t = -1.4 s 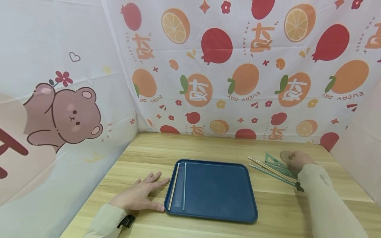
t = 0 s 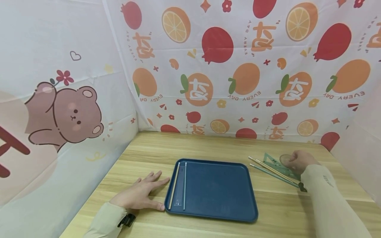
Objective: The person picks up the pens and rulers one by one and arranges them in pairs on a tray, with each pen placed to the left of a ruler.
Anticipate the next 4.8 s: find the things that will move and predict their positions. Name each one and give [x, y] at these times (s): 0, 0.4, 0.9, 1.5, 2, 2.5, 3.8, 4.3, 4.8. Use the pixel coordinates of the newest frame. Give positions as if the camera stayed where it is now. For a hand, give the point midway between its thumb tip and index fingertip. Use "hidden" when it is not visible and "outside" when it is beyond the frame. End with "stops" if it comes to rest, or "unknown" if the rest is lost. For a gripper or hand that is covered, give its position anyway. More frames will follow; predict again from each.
clear plastic protractor: [286, 160] [286, 159] [287, 159] [289, 157] [288, 158] [288, 156] [285, 156] [284, 157] [277, 157]
right hand: [279, 165] [279, 162] [280, 159] [286, 154] [283, 157] [283, 155] [279, 153] [276, 154] [270, 155]

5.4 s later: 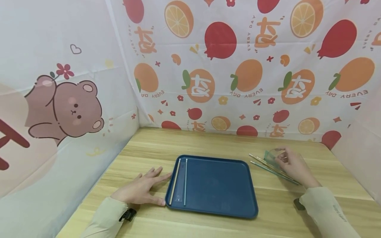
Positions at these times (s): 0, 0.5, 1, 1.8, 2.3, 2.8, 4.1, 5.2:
clear plastic protractor: [273, 158] [269, 160] [263, 161] [255, 162] [247, 162] [239, 164] [220, 171] [210, 175]
right hand: [266, 156] [262, 157] [256, 157] [247, 158] [240, 158] [230, 159] [210, 165] [199, 169]

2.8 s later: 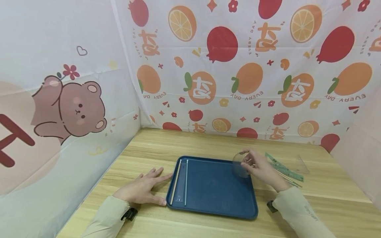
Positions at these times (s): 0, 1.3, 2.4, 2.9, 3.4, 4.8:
clear plastic protractor: [239, 165] [220, 172] [210, 175] [205, 178] [201, 180] [194, 183]
right hand: [231, 160] [210, 165] [200, 170] [195, 172] [190, 175] [186, 178]

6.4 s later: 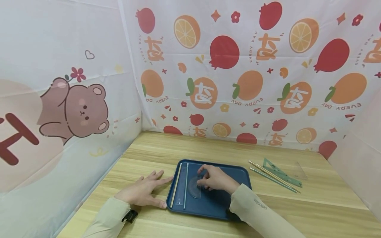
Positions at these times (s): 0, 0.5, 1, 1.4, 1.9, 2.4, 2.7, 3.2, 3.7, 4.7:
right hand: [187, 180] [189, 178] [193, 175] [198, 172] [202, 171] [209, 168] [214, 166] [224, 161] [238, 158] [253, 163]

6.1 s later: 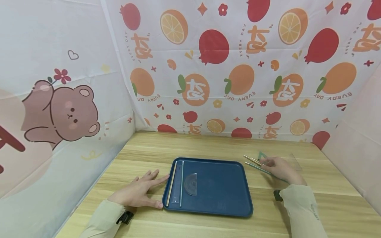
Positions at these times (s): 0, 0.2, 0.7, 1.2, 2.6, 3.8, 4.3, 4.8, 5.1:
teal pencil: [267, 173] [267, 173] [267, 173] [266, 174] [263, 165] [245, 159] [242, 160] [236, 161] [234, 162]
right hand: [252, 166] [252, 167] [252, 169] [251, 173] [249, 159] [234, 153] [231, 153] [226, 154] [224, 155]

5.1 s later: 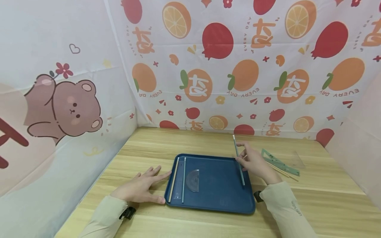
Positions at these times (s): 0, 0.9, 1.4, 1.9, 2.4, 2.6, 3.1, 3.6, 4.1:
teal pencil: [239, 161] [231, 164] [226, 167] [223, 171] [218, 174] [215, 176] [209, 178] [205, 181] [203, 183]
right hand: [226, 152] [219, 155] [215, 158] [211, 161] [206, 164] [203, 165] [196, 166] [192, 171] [190, 174]

